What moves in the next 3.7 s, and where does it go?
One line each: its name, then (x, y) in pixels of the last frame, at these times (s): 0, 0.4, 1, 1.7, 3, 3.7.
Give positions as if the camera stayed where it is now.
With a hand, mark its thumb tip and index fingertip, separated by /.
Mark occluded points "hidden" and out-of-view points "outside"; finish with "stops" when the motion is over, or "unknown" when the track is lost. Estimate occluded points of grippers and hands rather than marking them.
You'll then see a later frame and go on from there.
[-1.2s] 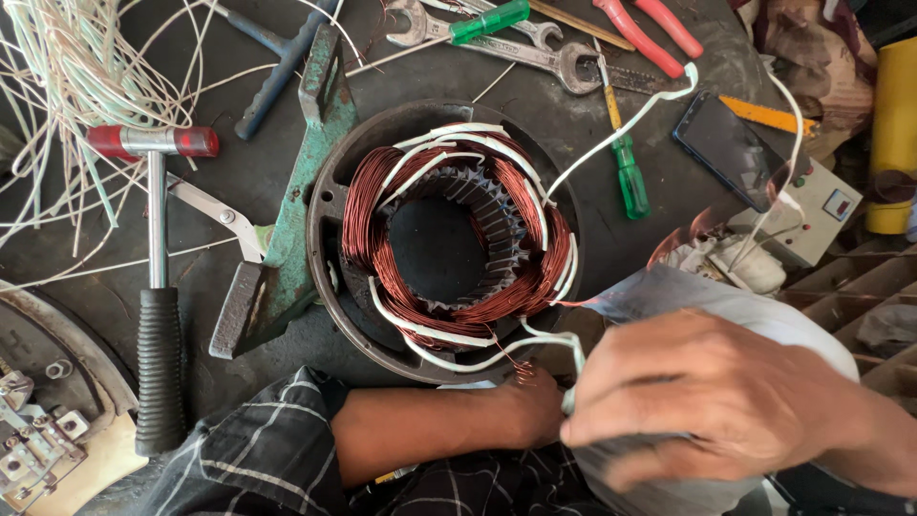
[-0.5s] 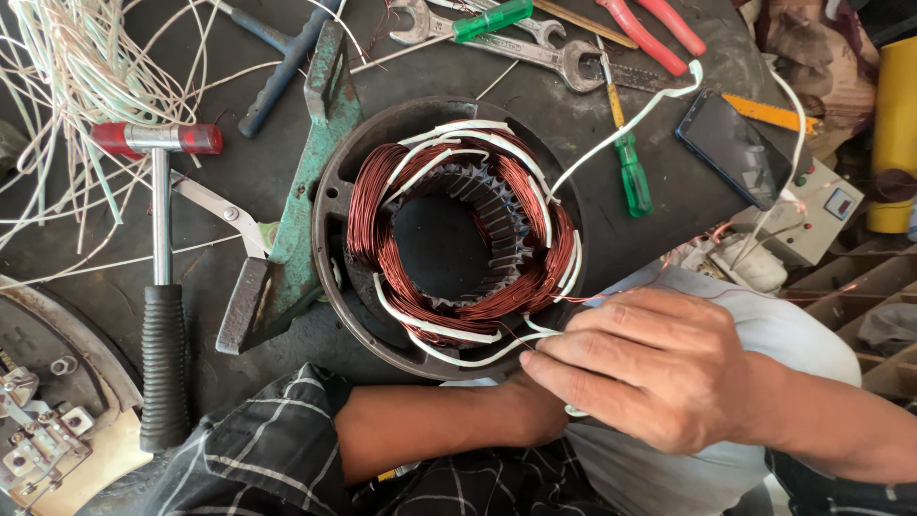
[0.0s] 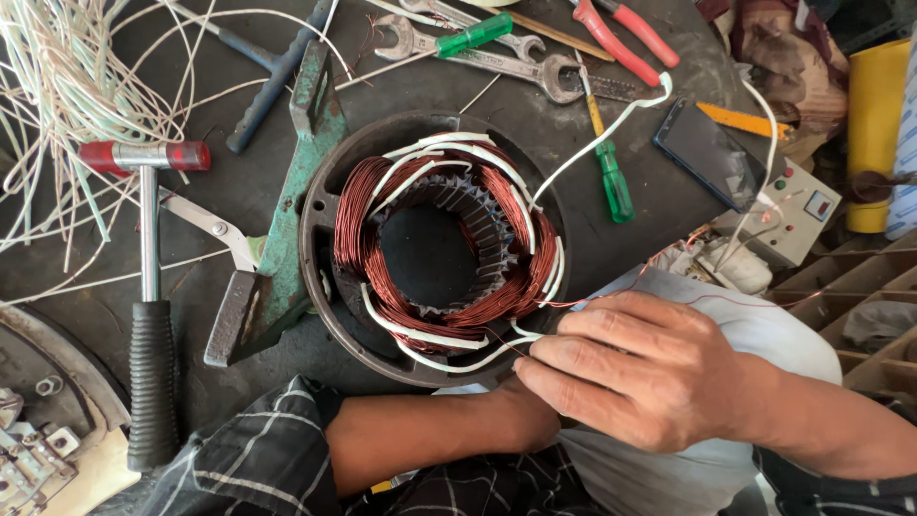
white sleeved lead wire: (532, 337) (533, 337) (562, 343) stops
left hand: (558, 429)/(562, 422) (537, 432)/(535, 420) (534, 430)/(530, 422) (600, 467)/(591, 452) (535, 224)/(634, 101) (574, 221)/(682, 87)
right hand: (557, 393)/(526, 360) (583, 390)/(555, 359) (604, 325)/(567, 307) (597, 338)/(564, 301) (583, 218)/(569, 205) (578, 228)/(592, 193)

